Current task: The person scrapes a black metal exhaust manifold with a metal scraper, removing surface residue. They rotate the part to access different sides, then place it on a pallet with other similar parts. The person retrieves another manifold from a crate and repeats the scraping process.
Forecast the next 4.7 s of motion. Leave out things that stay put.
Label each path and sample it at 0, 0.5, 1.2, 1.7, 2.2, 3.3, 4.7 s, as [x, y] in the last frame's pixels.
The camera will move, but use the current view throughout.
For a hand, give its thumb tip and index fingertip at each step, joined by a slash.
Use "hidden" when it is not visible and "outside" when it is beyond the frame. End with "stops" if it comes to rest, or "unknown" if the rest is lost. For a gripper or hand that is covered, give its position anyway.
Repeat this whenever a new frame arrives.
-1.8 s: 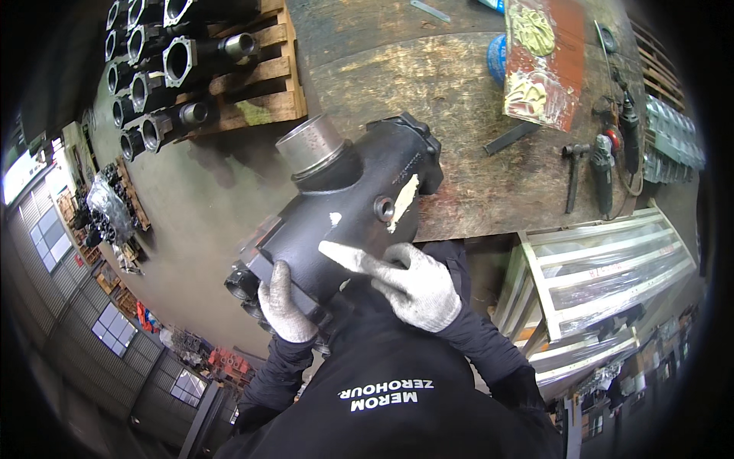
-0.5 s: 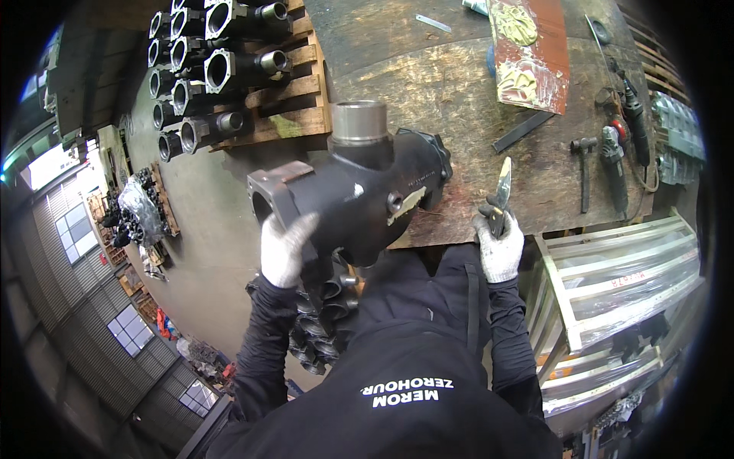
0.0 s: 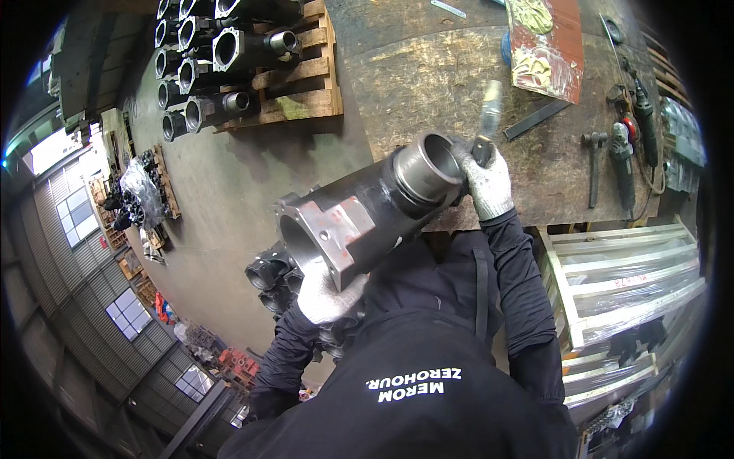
black metal manifold with silver side pipe: [376, 209] [389, 222] [386, 226] [397, 227] [411, 172] [407, 128] [405, 150]
metal scraper with dark handle: [486, 133] [505, 196] [496, 206] [485, 204] [500, 209] [557, 106] [495, 158]
left hand: [361, 277]/[360, 247] [374, 313]/[375, 295] [365, 316]/[365, 290] [346, 260]/[342, 253] [324, 233]/[326, 224] [296, 128]/[297, 131] [295, 188]/[297, 182]
right hand: [457, 152]/[461, 149] [469, 218]/[482, 207] [462, 226]/[476, 217] [464, 224]/[472, 215] [475, 218]/[484, 214] [552, 119]/[565, 106] [502, 177]/[499, 161]

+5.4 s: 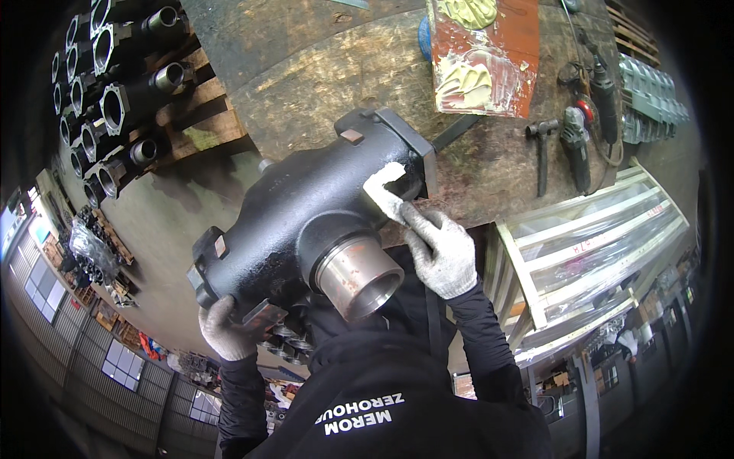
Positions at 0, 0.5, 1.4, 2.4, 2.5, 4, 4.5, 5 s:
black metal manifold with silver side pipe: [315, 216] [317, 215] [316, 218] [298, 229] [296, 228] [310, 215] [307, 212] [303, 218]
metal scraper with dark handle: [399, 212] [423, 197] [407, 203] [479, 172] [480, 170] [511, 120] [490, 119] [467, 129]
left hand: [226, 305]/[218, 285] [221, 302]/[219, 285] [234, 303]/[226, 286] [208, 270]/[232, 261] [209, 266]/[234, 259] [203, 256]/[218, 245] stops
right hand: [410, 234]/[405, 206] [421, 219]/[425, 193] [412, 227]/[412, 199] [476, 196]/[481, 171] [476, 193]/[482, 168] [502, 146]/[515, 127] [485, 144]/[492, 122] [471, 148]/[473, 129]

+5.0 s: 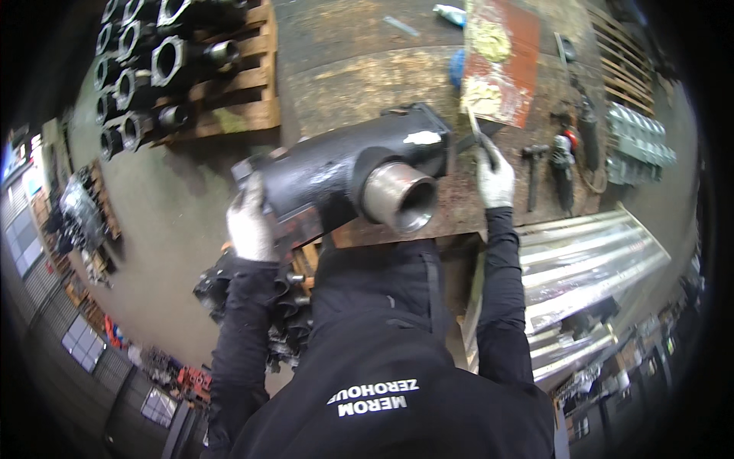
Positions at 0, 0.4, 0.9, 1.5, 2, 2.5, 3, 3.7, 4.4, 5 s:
black metal manifold with silver side pipe: [350, 170] [342, 173] [335, 173] [331, 173] [334, 172] [340, 170] [339, 169] [335, 172] [331, 177] [331, 181]
metal scraper with dark handle: [478, 133] [461, 191] [348, 217] [347, 216] [349, 220] [355, 225] [344, 222] [349, 218] [348, 222] [352, 224]
left hand: [253, 177]/[265, 180] [260, 175]/[275, 177] [273, 181]/[285, 183] [274, 178]/[284, 184] [273, 177]/[284, 179] [270, 179]/[279, 185] [271, 194]/[281, 201] [275, 199]/[284, 204] [276, 202]/[284, 204] [278, 210]/[285, 211]
right hand: [481, 147]/[483, 135] [472, 223]/[451, 200] [353, 244]/[354, 217] [356, 241]/[355, 215] [353, 245]/[353, 220] [352, 250]/[358, 224] [347, 252]/[351, 226] [351, 248]/[355, 220] [348, 251]/[352, 223] [353, 253]/[358, 227]

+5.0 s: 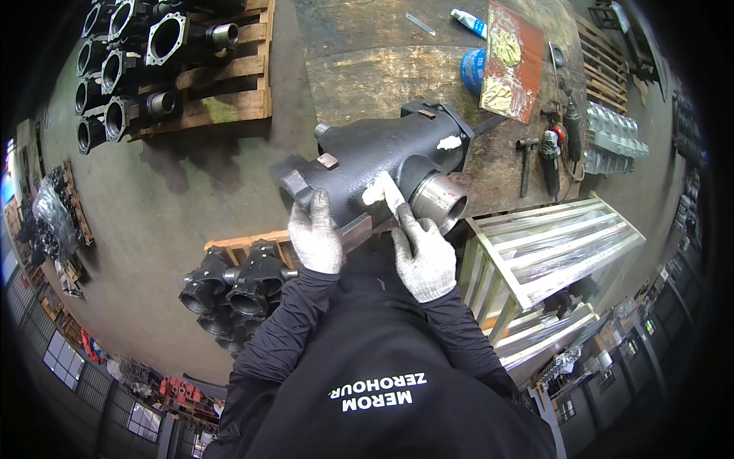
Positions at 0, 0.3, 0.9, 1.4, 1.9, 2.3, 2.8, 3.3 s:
metal scraper with dark handle: [398, 205] [393, 210] [514, 118] [490, 120] [447, 196] [393, 208] [387, 212] [391, 213]
left hand: [321, 192]/[323, 194] [318, 192]/[322, 195] [299, 186]/[302, 186] [296, 189]/[301, 189] [310, 186]/[315, 189] [320, 188]/[322, 190] stops
right hand: [398, 234]/[404, 208] [396, 239]/[401, 214] [507, 134]/[515, 123] [490, 137]/[496, 123] [457, 228]/[445, 206] [392, 241]/[399, 213] [393, 240]/[394, 212] [399, 242]/[396, 215]

